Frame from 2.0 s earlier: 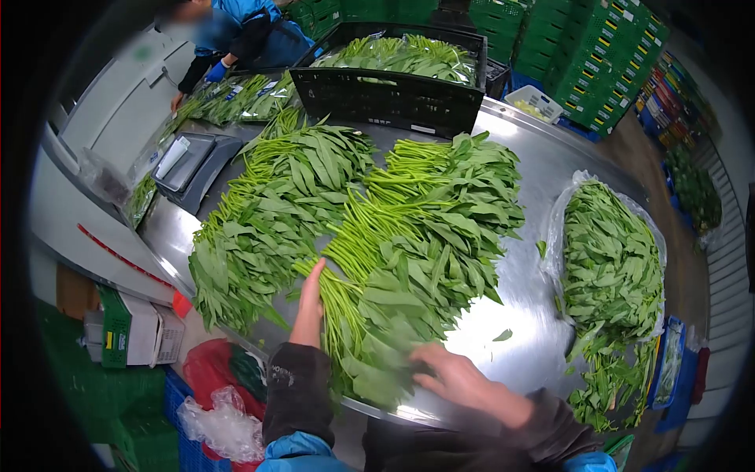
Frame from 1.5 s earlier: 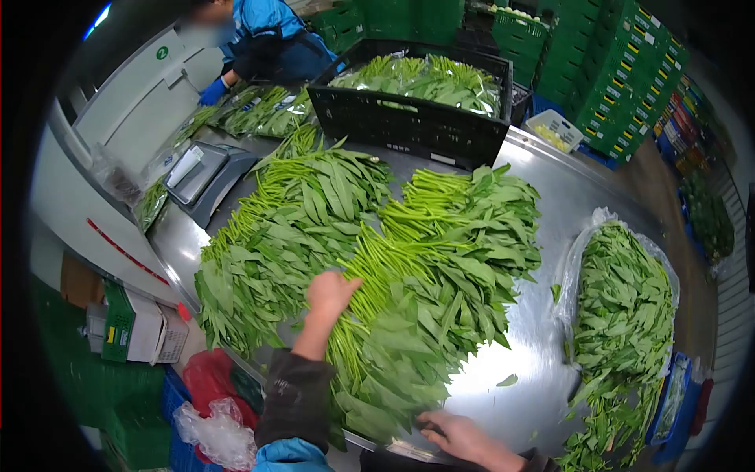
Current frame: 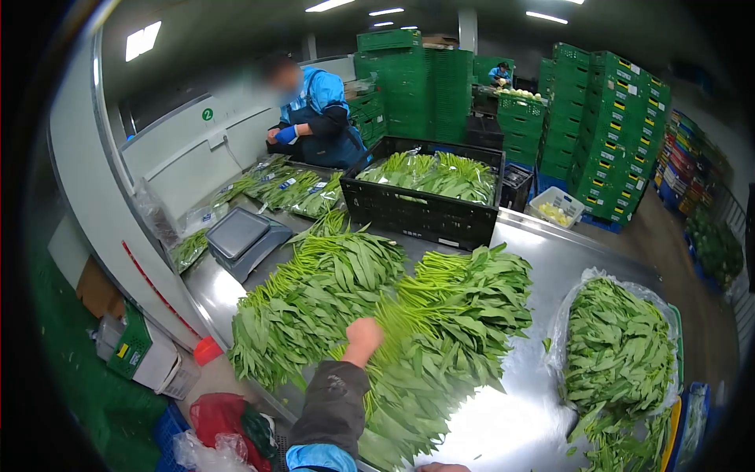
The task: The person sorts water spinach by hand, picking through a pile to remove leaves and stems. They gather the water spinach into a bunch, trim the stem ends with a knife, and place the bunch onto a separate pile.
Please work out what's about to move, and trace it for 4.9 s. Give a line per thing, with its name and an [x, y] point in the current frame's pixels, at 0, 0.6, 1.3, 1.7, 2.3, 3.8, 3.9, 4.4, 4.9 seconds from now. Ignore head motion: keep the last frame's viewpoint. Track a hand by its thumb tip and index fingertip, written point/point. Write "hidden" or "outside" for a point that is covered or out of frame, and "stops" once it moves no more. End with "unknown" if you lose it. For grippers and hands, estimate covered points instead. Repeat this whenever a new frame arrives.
heap of loose leaf scraps: [623, 444] [623, 444] [618, 461] [622, 456] [632, 458] [656, 441] [661, 438] [655, 441] [655, 441]
left hand: [376, 330]/[371, 331] [497, 435]/[496, 435] [507, 433]/[511, 418] [579, 438]/[578, 429] [597, 461]/[599, 443] outside outside [601, 467]/[608, 453] [664, 397]/[671, 378]
right hand: outside/[419, 471] [483, 470]/outside [627, 470]/[631, 467] outside/[629, 471] [633, 468]/[625, 468] [659, 455]/[659, 456] [667, 448]/[672, 446] [646, 460]/[650, 456] [679, 420]/[682, 413]

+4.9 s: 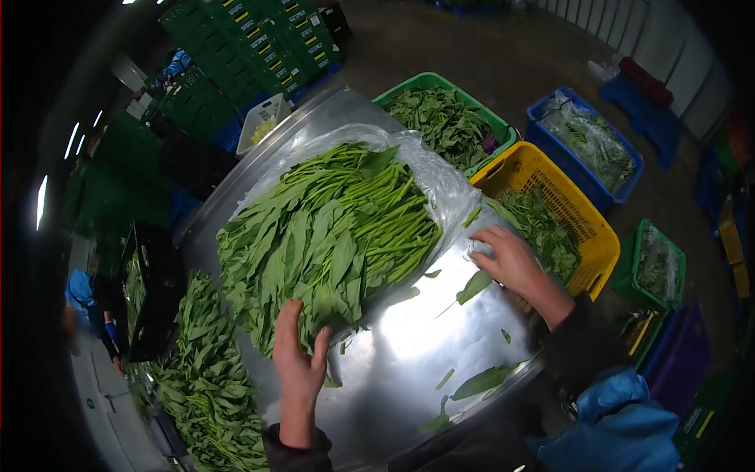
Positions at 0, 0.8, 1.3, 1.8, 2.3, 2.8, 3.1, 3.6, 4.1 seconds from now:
bunch of water spinach: hidden [356, 216] [341, 196] [340, 177] [327, 168] [310, 171] [351, 191] [343, 184] [319, 177]
knife with wooden handle: [483, 293] [500, 284] stops
left hand: [323, 331]/[301, 304] [384, 296]/[346, 259] [362, 224]/[329, 180] [342, 194]/[324, 149] [329, 185]/[309, 149] [316, 183]/[293, 155] [362, 206]/[343, 171] [394, 223]/[368, 187] [333, 177]/[330, 155]
right hand: [476, 258]/[475, 239] [400, 199]/[383, 180] [395, 176]/[386, 162] [414, 130]/[412, 117] [366, 170]/[355, 168] [364, 185]/[361, 190] [410, 113]/[404, 115] [350, 185]/[337, 160] [353, 187]/[343, 167]

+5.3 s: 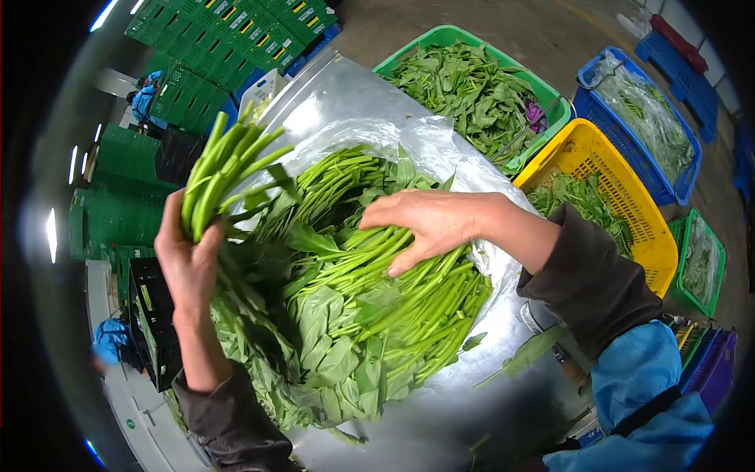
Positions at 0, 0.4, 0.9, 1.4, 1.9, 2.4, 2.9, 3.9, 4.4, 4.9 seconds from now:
bunch of water spinach: [218, 218] [314, 232] [320, 255] [298, 248] [317, 262] [267, 271] [282, 293] [242, 278] [259, 274] [171, 347]
left hand: [213, 218]/[200, 188] [322, 237]/[307, 202] [338, 267]/[302, 220] [317, 256]/[278, 217] [330, 298]/[285, 223] [281, 299]/[236, 240] [326, 338]/[216, 235] [276, 293]/[220, 247] [275, 285]/[228, 251] [177, 337]/[155, 330]
right hand: [397, 274]/[367, 224] [420, 267]/[402, 238] [351, 233]/[340, 202] [442, 271]/[422, 251] [404, 249]/[405, 218] [378, 312]/[366, 292] [285, 307]/[262, 280] [379, 260]/[364, 245] [357, 270]/[340, 214] [346, 289]/[325, 265]

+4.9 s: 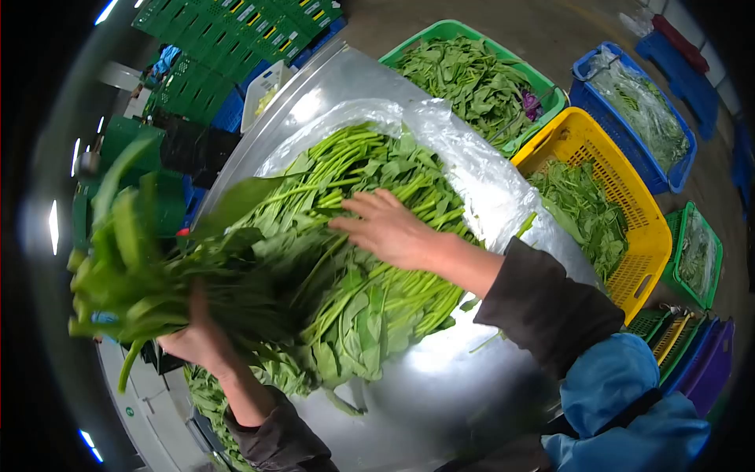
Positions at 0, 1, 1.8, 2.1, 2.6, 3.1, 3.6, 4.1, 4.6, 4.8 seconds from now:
bunch of water spinach: [183, 289] outside [344, 446] [352, 443] [343, 457] [347, 440] [345, 458] [349, 443] [345, 440] [342, 438]
knife with wooden handle: [551, 318] [551, 318] [551, 318] [551, 318] [565, 339] [535, 390] [519, 401] [426, 420] [434, 403] [473, 415]
left hand: [190, 280]/[169, 273] outside [394, 455]/[352, 421] [405, 446]/[358, 427] [369, 450]/[358, 445] [366, 430]/[364, 426] [381, 441]/[355, 429] [400, 432]/[355, 419] [392, 425]/[356, 417] [389, 420]/[349, 414]
right hand: [352, 244]/[333, 223] [381, 438]/[372, 432] [415, 430]/[414, 428] [436, 426]/[425, 424] [568, 347]/[558, 350] [533, 415]/[527, 409] [509, 432]/[513, 414] [418, 443]/[420, 428] [429, 434]/[434, 421] [471, 446]/[476, 432]

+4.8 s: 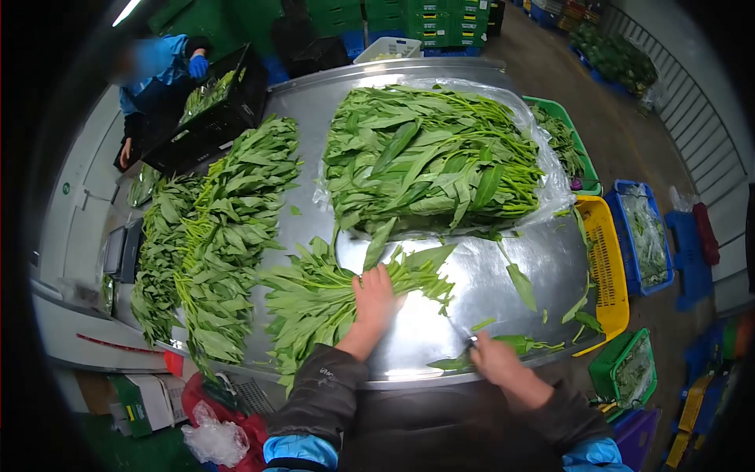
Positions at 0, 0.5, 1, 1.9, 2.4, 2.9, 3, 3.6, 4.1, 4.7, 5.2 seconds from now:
bunch of water spinach: [342, 295] [338, 306] [337, 312] [336, 303] [341, 300] [355, 306] [353, 303] [365, 306] [381, 319] [388, 322] [391, 317]
knife with wooden handle: [467, 337] [503, 283] [508, 291] stops
left hand: [403, 298]/[381, 265] [320, 272]/[328, 278] [318, 242]/[317, 248] [341, 353]/[307, 297] [319, 333]/[301, 289] [307, 342]/[320, 299] [307, 340]/[322, 300] [299, 340]/[315, 303] [300, 332]/[323, 316] [324, 331]/[365, 324] [316, 326]/[349, 310]
right hand: [473, 351]/[480, 339] [476, 319]/[480, 303] [385, 349]/[388, 355] [326, 322]/[331, 321] [422, 352]/[421, 345] [461, 338]/[454, 332] [468, 316]/[459, 312] [406, 281]/[423, 249] [439, 292]/[435, 305] [431, 319]/[451, 306] [459, 280]/[449, 277]

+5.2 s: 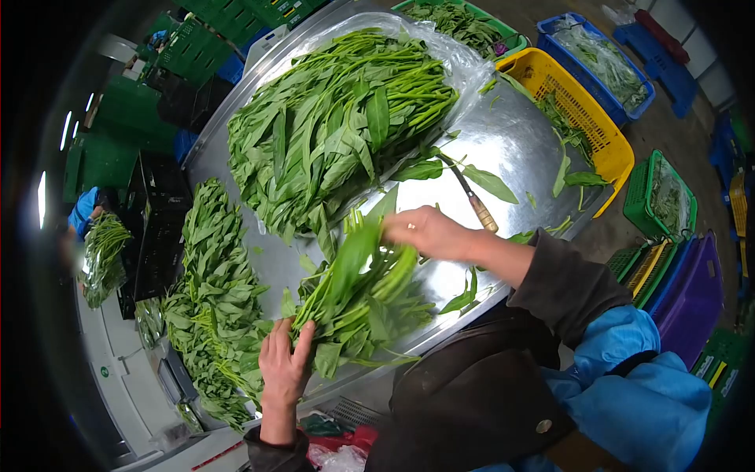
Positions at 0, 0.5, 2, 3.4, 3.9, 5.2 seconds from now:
bunch of water spinach: [348, 307] [350, 300] [338, 296] [361, 303] [369, 315] [328, 294]
left hand: [301, 347]/[309, 322] [297, 348]/[299, 332] [309, 344]/[283, 317] [316, 347]/[324, 324] [314, 350]/[323, 326] [314, 340]/[270, 315]
right hand: [387, 235]/[380, 235] [409, 209]/[394, 170] [372, 198]/[382, 179] [405, 191]/[397, 203] [392, 281]/[359, 287] [378, 300]/[367, 264]

